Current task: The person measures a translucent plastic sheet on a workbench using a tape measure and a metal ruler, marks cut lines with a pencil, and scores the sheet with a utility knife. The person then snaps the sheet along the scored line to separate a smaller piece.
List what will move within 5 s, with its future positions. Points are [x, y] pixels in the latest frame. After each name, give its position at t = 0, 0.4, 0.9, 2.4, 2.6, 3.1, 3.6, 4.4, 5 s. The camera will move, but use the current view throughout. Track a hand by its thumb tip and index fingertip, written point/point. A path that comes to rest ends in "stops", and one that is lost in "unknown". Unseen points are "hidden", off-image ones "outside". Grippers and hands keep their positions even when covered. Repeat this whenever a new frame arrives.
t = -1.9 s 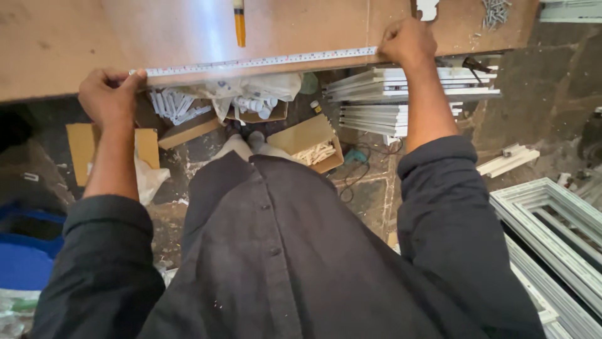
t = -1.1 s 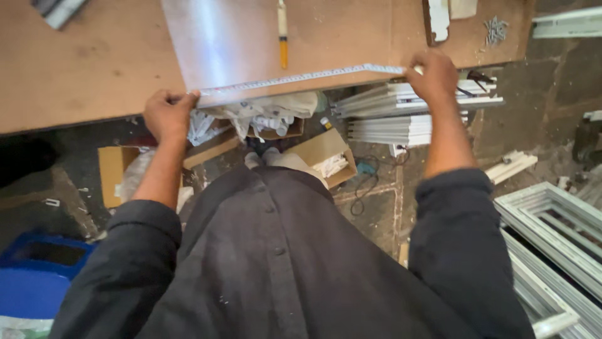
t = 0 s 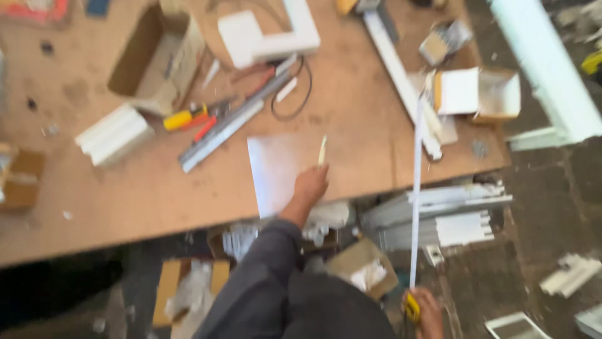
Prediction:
yellow and white tape measure: [412, 306] [410, 291] [389, 254] [426, 140] [405, 130] [401, 126] [397, 129] [396, 128] [392, 124]
cutter with cream and amber handle: [322, 157] [259, 174] [210, 178] [214, 183] stops
left hand: [325, 177]/[326, 167] [265, 176]/[261, 168] [226, 193]/[222, 183] [281, 213]/[285, 214] [287, 266]/[283, 265] [302, 312]/[293, 314] [303, 289]/[293, 286] [312, 301]/[301, 300] [310, 301]/[298, 299]
right hand: [413, 285]/[410, 283] [409, 269]/[407, 267] [382, 235]/[381, 231] [417, 144]/[416, 146] [395, 132]/[397, 134] [390, 129]/[389, 123] [393, 126]/[396, 121] [395, 128]/[395, 126] [394, 123]/[394, 121]

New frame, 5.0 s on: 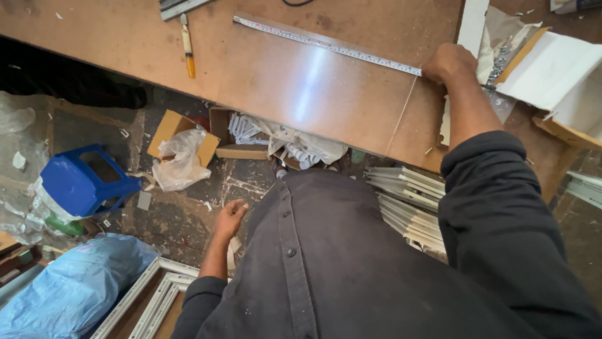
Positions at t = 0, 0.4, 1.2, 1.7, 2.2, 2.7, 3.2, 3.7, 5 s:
yellow and white tape measure: [432, 73] [431, 75] [405, 123] [338, 192] [305, 208] [319, 254] [321, 268] [361, 216] [421, 133]
metal ruler: [185, 8] [185, 8] [185, 8] [185, 8] [185, 8] [185, 8] outside [208, 14] [281, 76]
left hand: [248, 204]/[243, 198] [249, 208]/[244, 202] [241, 169]/[243, 168] [194, 72]/[209, 73] [252, 119]/[256, 121] [181, 29]/[173, 19] [185, 24]/[177, 12] [181, 31]/[184, 27] [247, 128]/[242, 122]
right hand: [432, 73]/[438, 71] [433, 70]/[438, 67] [396, 119]/[402, 115] [335, 186]/[339, 184] [295, 200]/[304, 192] [326, 242]/[327, 240] [331, 252]/[332, 250] [371, 209]/[378, 198] [513, 229]/[509, 228]

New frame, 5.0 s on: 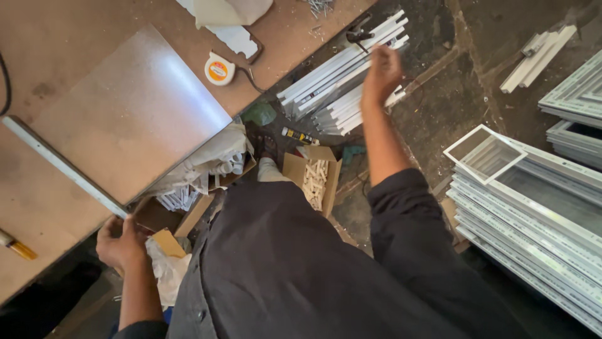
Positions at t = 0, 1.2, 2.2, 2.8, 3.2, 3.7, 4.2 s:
cutter with cream and amber handle: [8, 241] [8, 241] [8, 241] [8, 241] [8, 241] [8, 241] outside
white pencil: hidden hidden [383, 27] [267, 117] [188, 199] [191, 238] [225, 236]
left hand: [129, 217]/[121, 218] [155, 247]/[150, 249] [163, 245]/[156, 245] [176, 202]/[174, 195] [167, 197]/[176, 192] [137, 224]/[142, 221] [27, 213]/[9, 223]
right hand: [376, 43]/[375, 45] [352, 39]/[366, 30] [397, 29]/[396, 28] [283, 116]/[284, 112] [193, 206]/[189, 200] [177, 236]/[179, 236] [213, 233]/[214, 231]

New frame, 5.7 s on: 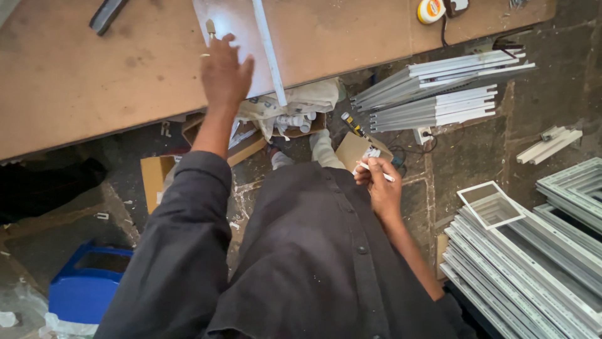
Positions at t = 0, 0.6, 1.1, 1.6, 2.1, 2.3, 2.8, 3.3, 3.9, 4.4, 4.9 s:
yellow and white tape measure: [431, 9] [431, 9] [431, 9] [417, 10] [398, 88] [417, 103] [374, 111] [336, 115] outside outside outside
cutter with cream and amber handle: [213, 40] [209, 43] [175, 49] [175, 57] [175, 57] [174, 35] [128, 56] stops
metal ruler: [269, 49] [228, 34] [195, 25] [231, 44] [231, 44] [201, 21] [175, 67] stops
white pencil: [376, 171] [380, 164] [429, 67] [413, 70] [397, 72] [416, 84] [376, 90] [353, 95] outside outside outside
left hand: [251, 58]/[232, 37] [242, 61]/[219, 34] [196, 72]/[172, 55] [313, 118]/[301, 108] [201, 66]/[189, 64] [191, 47]/[176, 43] [237, 55]/[234, 52] [319, 105]/[315, 101] outside outside unknown
right hand: [374, 161]/[364, 161] [378, 153]/[367, 154] [411, 60]/[416, 58] [403, 15]/outside [412, 73]/[397, 74] [428, 83]/[414, 88] [389, 96]/[377, 95] [343, 112]/[344, 106] outside outside outside

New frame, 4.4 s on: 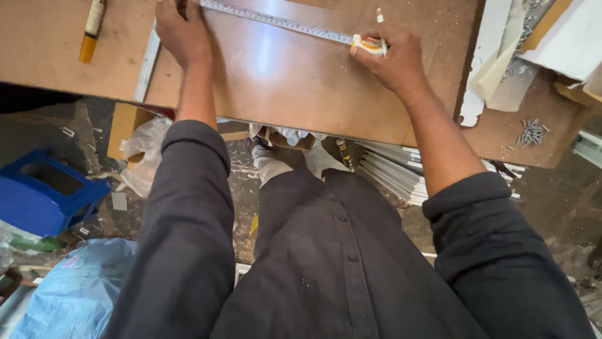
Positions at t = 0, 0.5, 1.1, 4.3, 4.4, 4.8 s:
yellow and white tape measure: [369, 46] [405, 46] [410, 74] [463, 45] [460, 45] [454, 46]
white pencil: [382, 31] [421, 26] [435, 24] [487, 23] [489, 21] [468, 44]
right hand: [354, 50]/[365, 37] [394, 44]/[402, 32] [410, 38]/[418, 35] [457, 59]/[467, 39] [457, 57]/[467, 39] [443, 51]/[451, 30]

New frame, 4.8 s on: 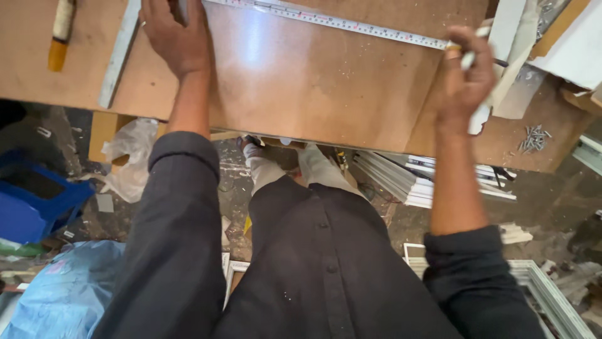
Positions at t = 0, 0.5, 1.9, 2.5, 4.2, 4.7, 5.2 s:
yellow and white tape measure: [461, 50] [469, 50] [468, 48] [469, 49] [460, 57] [442, 77] [433, 101]
white pencil: [474, 47] [359, 21] [343, 13] [344, 13] [471, 62] [451, 95] [450, 111]
right hand: [447, 54]/[456, 32] [353, 17]/[342, 16] [333, 5]/[331, 18] [335, 5]/[331, 19] [455, 71]/[464, 49] [445, 94]/[448, 77] [438, 118]/[442, 103]

